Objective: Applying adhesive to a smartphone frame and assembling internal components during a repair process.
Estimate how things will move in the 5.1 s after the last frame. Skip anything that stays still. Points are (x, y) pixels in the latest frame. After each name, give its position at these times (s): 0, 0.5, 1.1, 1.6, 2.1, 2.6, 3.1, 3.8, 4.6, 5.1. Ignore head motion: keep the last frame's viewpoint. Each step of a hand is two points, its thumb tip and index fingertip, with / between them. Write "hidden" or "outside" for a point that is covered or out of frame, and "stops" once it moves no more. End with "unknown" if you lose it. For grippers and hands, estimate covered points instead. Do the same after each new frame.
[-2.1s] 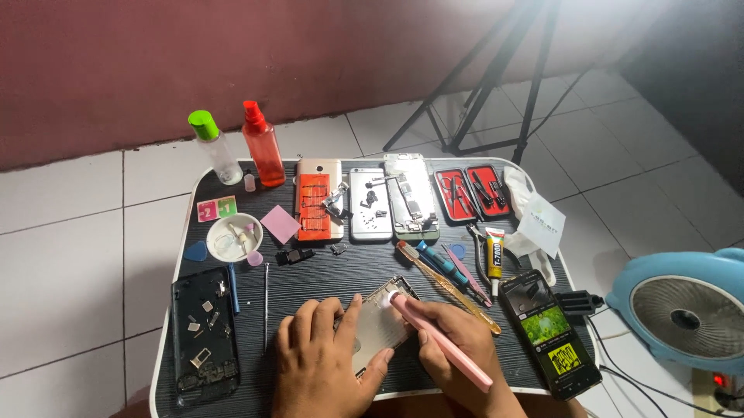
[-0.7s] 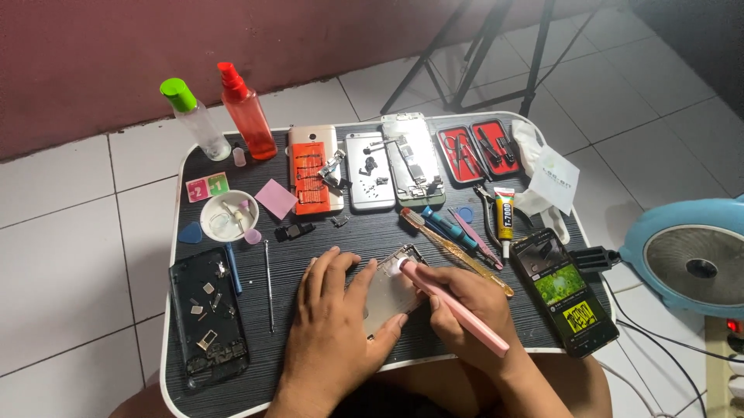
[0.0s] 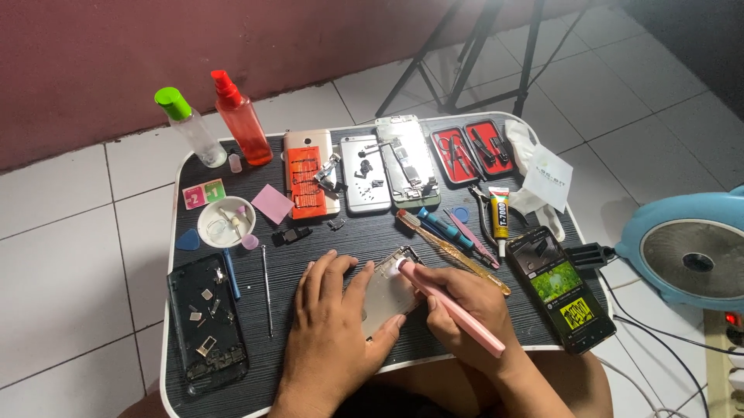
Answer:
pink rotary pen tool: (452, 308) (454, 306) (453, 306) (454, 303) (457, 302) (458, 300) (461, 288) stops
silver phone frame: (379, 300) (380, 298) (381, 298) (382, 296) (384, 294) (385, 293) (393, 289) stops
left hand: (396, 319)/(367, 271) (397, 318)/(367, 270) (397, 317)/(368, 269) (396, 318)/(368, 269) (397, 317)/(368, 268) (399, 316)/(368, 267) (412, 316)/(369, 267) (409, 306)/(382, 252) (411, 304)/(381, 252) (414, 309)/(385, 258)
right hand: (435, 306)/(417, 275) (438, 304)/(421, 271) (436, 304)/(420, 275) (437, 303)/(423, 271) (438, 298)/(428, 269) (438, 295)/(430, 268) (440, 289)/(430, 249) (416, 276)/(424, 259) stops

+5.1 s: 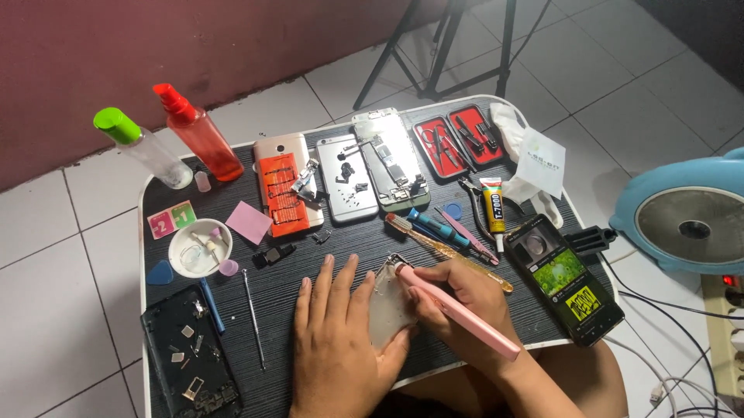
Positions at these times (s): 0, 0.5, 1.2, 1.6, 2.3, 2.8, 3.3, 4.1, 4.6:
pink rotary pen tool: (458, 311) (456, 312) (456, 310) (457, 311) (456, 311) (456, 311) (444, 318) (424, 315) (419, 300)
silver phone frame: (385, 310) (381, 310) (382, 312) (383, 312) (382, 312) (382, 313) (380, 327) stops
left hand: (407, 333)/(370, 280) (401, 332)/(369, 277) (404, 331)/(367, 280) (404, 333)/(367, 281) (403, 333)/(367, 280) (404, 331)/(367, 280) (405, 340)/(371, 301) (405, 376)/(362, 305) (412, 400)/(358, 303)
right hand: (413, 300)/(420, 277) (410, 300)/(418, 279) (411, 296)/(418, 276) (409, 298)/(419, 276) (409, 298)/(419, 277) (410, 298)/(418, 276) (400, 302)/(404, 270) (380, 312)/(384, 287) (372, 302)/(378, 279)

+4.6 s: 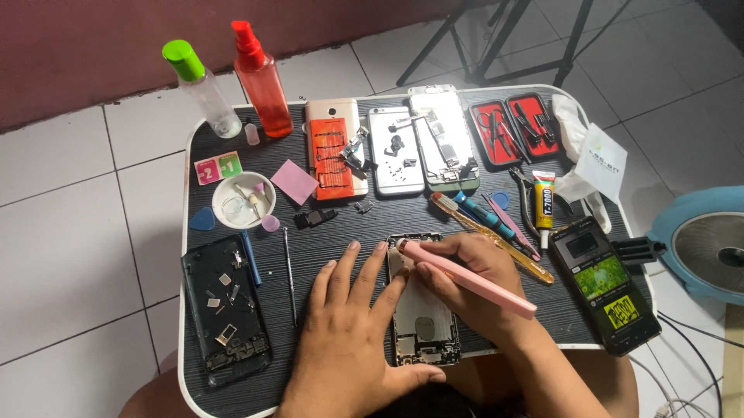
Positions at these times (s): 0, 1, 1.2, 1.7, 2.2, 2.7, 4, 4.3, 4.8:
pink rotary pen tool: (467, 278) (465, 281) (466, 282) (466, 283) (466, 282) (465, 282) (466, 280) (467, 282) (486, 289)
left hand: (447, 373)/(401, 273) (446, 376)/(401, 272) (446, 375)/(401, 274) (444, 372)/(400, 271) (445, 373)/(399, 274) (444, 371)/(397, 276) (444, 371)/(398, 271) (445, 372)/(400, 268) (466, 385)/(397, 275)
right hand: (419, 273)/(426, 251) (417, 276)/(425, 254) (419, 277)/(426, 255) (418, 277)/(427, 257) (417, 277)/(427, 255) (416, 276)/(427, 255) (418, 274)/(429, 252) (420, 274)/(430, 253) (445, 265)/(455, 230)

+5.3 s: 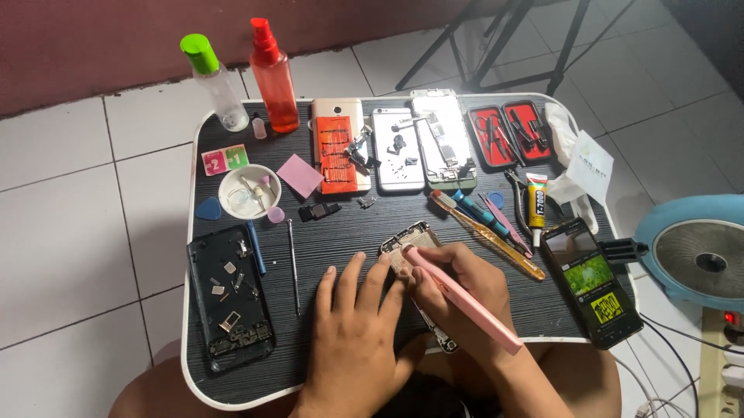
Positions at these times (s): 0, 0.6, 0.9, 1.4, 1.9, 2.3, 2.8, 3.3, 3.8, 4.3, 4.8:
left hand: (417, 346)/(400, 280) (412, 349)/(392, 283) (412, 353)/(393, 280) (408, 347)/(393, 276) (408, 350)/(393, 275) (413, 349)/(393, 272) (404, 348)/(394, 273) (406, 350)/(394, 275) (415, 352)/(394, 273) (403, 351)/(395, 274) (404, 354)/(393, 272)
right hand: (416, 281)/(424, 257) (409, 283)/(410, 257) (407, 282)/(409, 255) (404, 279)/(408, 254) (408, 278)/(413, 252) stops

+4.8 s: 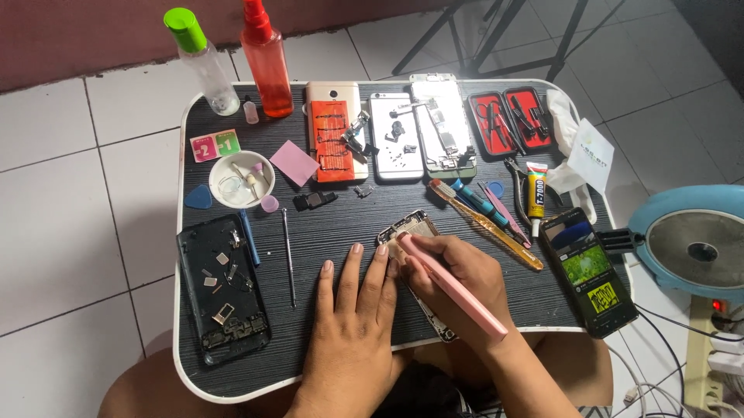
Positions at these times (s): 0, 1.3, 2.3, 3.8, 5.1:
pink rotary pen tool: (452, 286) (451, 284) (486, 265) (468, 268) (471, 268)
left hand: (400, 347)/(390, 265) (403, 344)/(389, 266) (400, 342)/(391, 263) (430, 347)/(393, 261) (427, 349)/(395, 263)
right hand: (407, 270)/(415, 243) (408, 269)/(414, 234) (430, 255)/(427, 217) (413, 253)/(420, 231) (415, 248)/(425, 226)

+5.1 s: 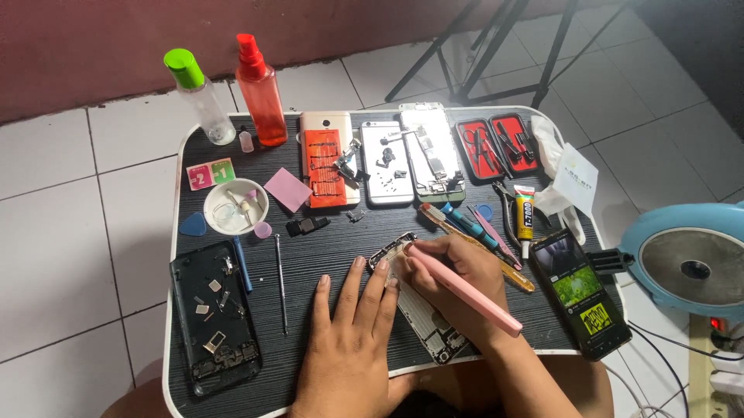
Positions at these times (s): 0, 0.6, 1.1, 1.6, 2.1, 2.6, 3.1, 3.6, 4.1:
pink rotary pen tool: (463, 289) (465, 288) (466, 288) (473, 283) (480, 274) (475, 278) stops
left hand: (422, 371)/(389, 284) (423, 371)/(391, 283) (441, 359)/(392, 279) (431, 339)/(396, 272) (435, 334)/(398, 272) (437, 331)/(402, 261) (437, 331)/(406, 257) (438, 330)/(404, 264) (438, 331)/(407, 258)
right hand: (408, 269)/(416, 248) (408, 268)/(416, 247) (411, 267)/(418, 245) (419, 258)/(428, 244) stops

